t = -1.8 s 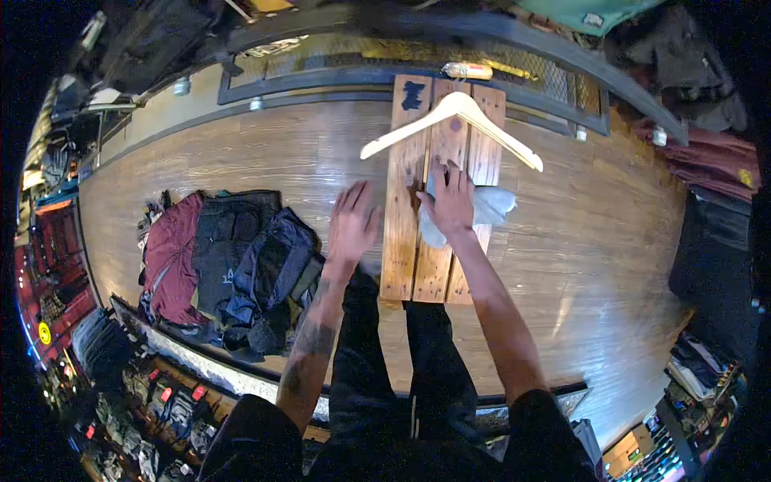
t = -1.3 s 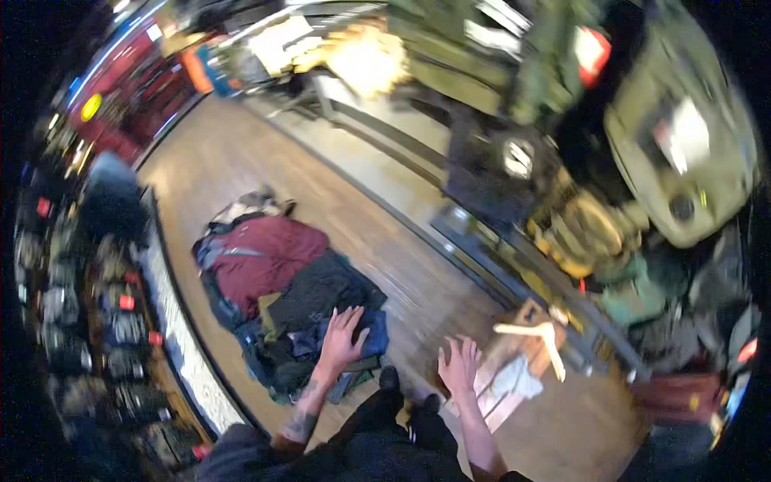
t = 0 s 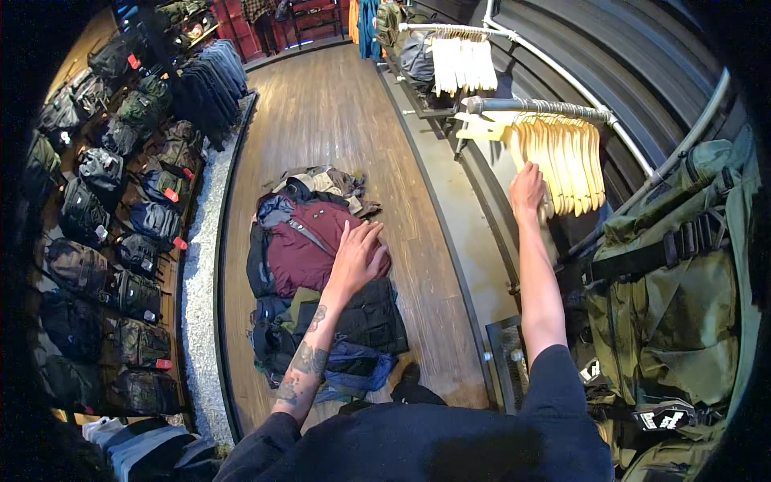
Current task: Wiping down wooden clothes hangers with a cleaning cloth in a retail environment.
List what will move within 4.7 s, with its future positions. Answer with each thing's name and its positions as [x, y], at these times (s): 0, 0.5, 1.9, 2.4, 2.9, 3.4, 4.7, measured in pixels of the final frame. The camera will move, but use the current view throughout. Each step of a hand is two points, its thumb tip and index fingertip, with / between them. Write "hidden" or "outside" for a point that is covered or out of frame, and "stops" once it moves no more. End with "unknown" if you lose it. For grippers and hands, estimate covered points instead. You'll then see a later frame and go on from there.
light blue cleaning cloth: hidden hidden [455, 476] outside [441, 474] [450, 480] [442, 481]
light wooden clothes hanger: [513, 140] [461, 196] [416, 473] [425, 474] outside outside outside
left hand: [382, 250]/[380, 224] [396, 249]/[385, 211] [415, 471]/[405, 462] [422, 472]/[413, 463] outside/[414, 473] outside/[406, 473] outside/[403, 474]
right hand: [518, 176]/[527, 166] [480, 232]/[488, 240] outside outside outside outside/[453, 481] outside

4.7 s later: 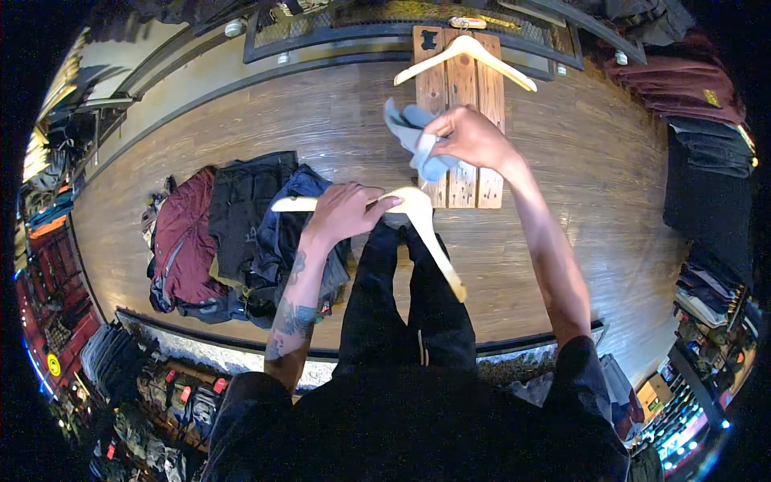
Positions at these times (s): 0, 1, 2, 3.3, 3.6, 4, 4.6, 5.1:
light blue cleaning cloth: [419, 141] [423, 145] [452, 109] [434, 163] [411, 207] [411, 163] [396, 188] [488, 157]
light wooden clothes hanger: [412, 201] [406, 222] [347, 121] [367, 108] [372, 116] [298, 115] [341, 114] [320, 108]
left hand: [397, 200]/[380, 203] [375, 242]/[360, 223] [318, 147]/[313, 162] [340, 148]/[341, 164] [345, 166]/[340, 179] [262, 152]/[290, 181] [318, 148]/[336, 183] [278, 140]/[302, 176]
right hand: [436, 156]/[426, 145] [453, 116]/[420, 85] [508, 17]/[474, 12] [413, 123]/[425, 86] [373, 115]/[378, 76] [401, 142]/[412, 99] [374, 116]/[394, 82] [508, 114]/[519, 119]

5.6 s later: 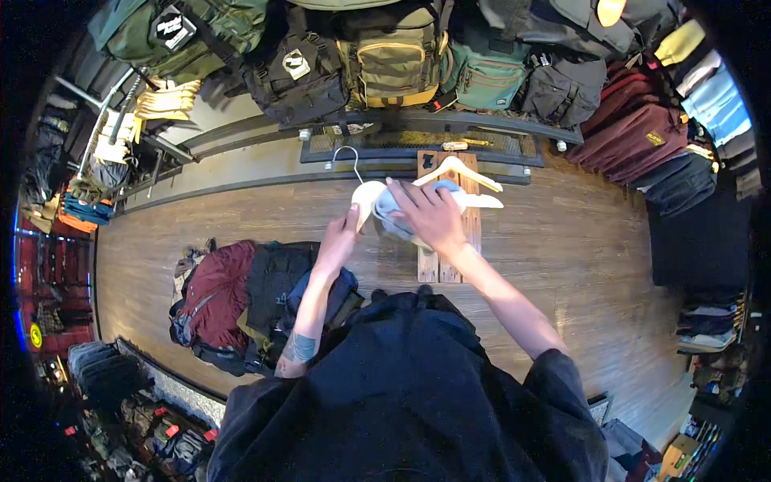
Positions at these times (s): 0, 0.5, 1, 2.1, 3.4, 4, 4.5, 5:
light blue cleaning cloth: [404, 211] [426, 195] [436, 206] [410, 200] [436, 216] [402, 213] [426, 202] [432, 210]
light wooden clothes hanger: [369, 194] [378, 190] [362, 193] [385, 197] [372, 198] [375, 198] [388, 196] [377, 198]
left hand: [355, 204]/[361, 227] [365, 202]/[371, 227] [349, 203]/[360, 230] [375, 207]/[382, 230] [359, 209]/[369, 237] [363, 207]/[372, 235] [375, 208]/[382, 234] [364, 207]/[372, 235]
right hand: [400, 214]/[397, 178] [417, 205]/[397, 181] [445, 202]/[433, 178] [399, 208]/[397, 177] [449, 205]/[445, 179] [402, 214]/[395, 186] [414, 209]/[409, 181] [440, 206]/[435, 180]

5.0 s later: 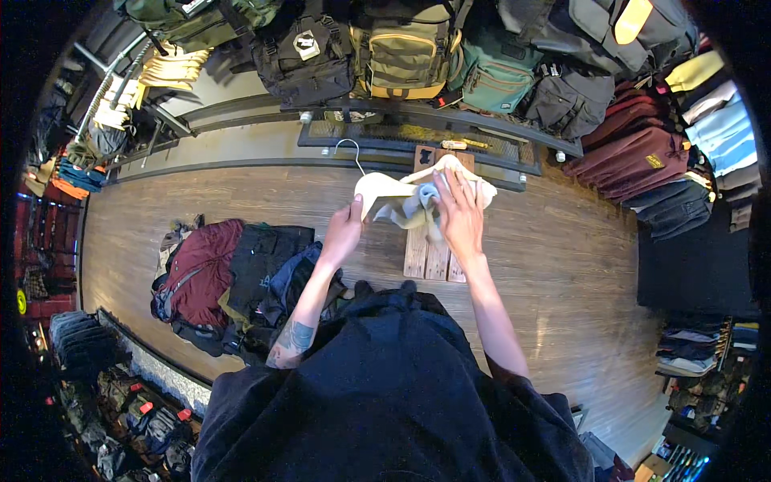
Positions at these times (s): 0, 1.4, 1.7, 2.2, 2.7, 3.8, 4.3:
light blue cleaning cloth: [428, 204] [383, 161] [378, 180] [368, 200] [381, 195] [420, 179] [439, 198]
light wooden clothes hanger: [373, 186] [379, 162] [372, 181] [370, 204] [365, 205] [375, 223] [380, 218]
left hand: [360, 194]/[365, 223] [377, 192]/[380, 168] [332, 184]/[366, 171] [323, 191]/[371, 182] [358, 217]/[371, 194] [349, 198]/[359, 208] [357, 191]/[369, 203]
right hand: [435, 201]/[433, 174] [378, 193]/[374, 160] [383, 209]/[372, 189] [390, 217]/[376, 204] [389, 226]/[382, 205] [401, 221]/[402, 194] [391, 226]/[394, 197]

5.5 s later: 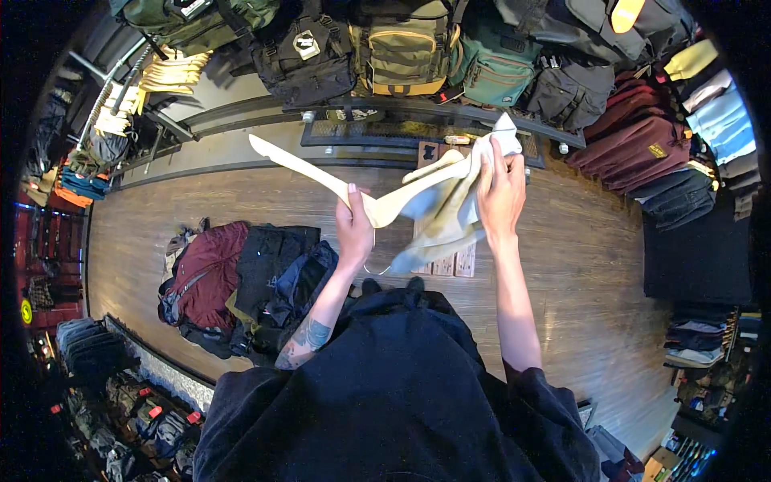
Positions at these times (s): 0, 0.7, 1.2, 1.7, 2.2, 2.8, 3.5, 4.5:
light blue cleaning cloth: [458, 199] [445, 205] [415, 184] [440, 176] [437, 206] [434, 205] [450, 197] [431, 185]
light wooden clothes hanger: [379, 213] [381, 212] [384, 211] [389, 209] [379, 214] [396, 215] [411, 223] [372, 202]
left hand: [351, 186]/[366, 200] [354, 185]/[368, 198] [356, 182]/[374, 195] [358, 182]/[373, 195] [351, 187]/[365, 200] [368, 187]/[381, 199] [390, 195]/[400, 205] [348, 177]/[361, 187]
right hand: [485, 163]/[490, 141] [464, 173]/[471, 150] [403, 211]/[402, 182] [419, 195]/[419, 173] [449, 177]/[453, 159] [435, 195]/[438, 175] [442, 215]/[442, 193] [434, 170]/[432, 153]

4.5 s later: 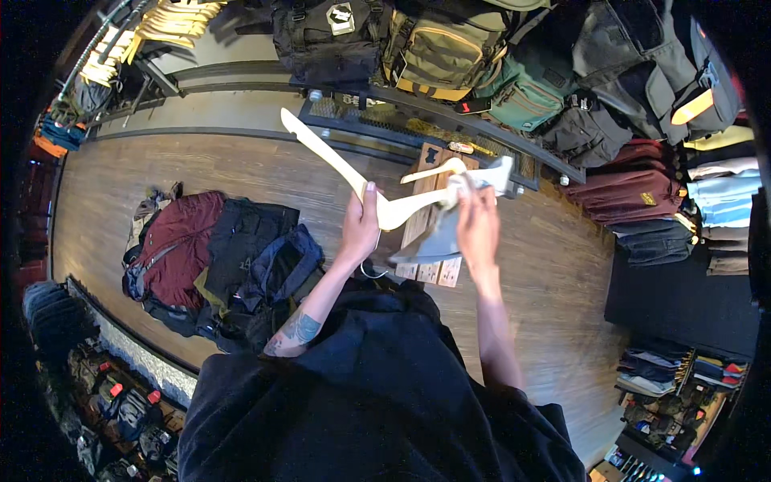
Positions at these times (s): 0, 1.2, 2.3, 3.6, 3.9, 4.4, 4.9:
light blue cleaning cloth: [455, 211] [413, 211] [415, 231] [489, 162] [486, 169] [440, 202] [410, 193]
light wooden clothes hanger: [389, 216] [367, 211] [399, 221] [378, 199] [383, 196] [387, 200] [396, 196]
left hand: [370, 186]/[378, 195] [342, 182]/[354, 191] [388, 216]/[365, 206] [359, 190]/[383, 195] [364, 189]/[385, 197] [366, 192]/[383, 200] [378, 184]/[397, 188]
right hand: [461, 197]/[462, 177] [426, 196]/[427, 172] [424, 228]/[420, 212] [460, 183]/[472, 159] [472, 184]/[498, 163] [435, 217]/[440, 186] [412, 232]/[411, 203]

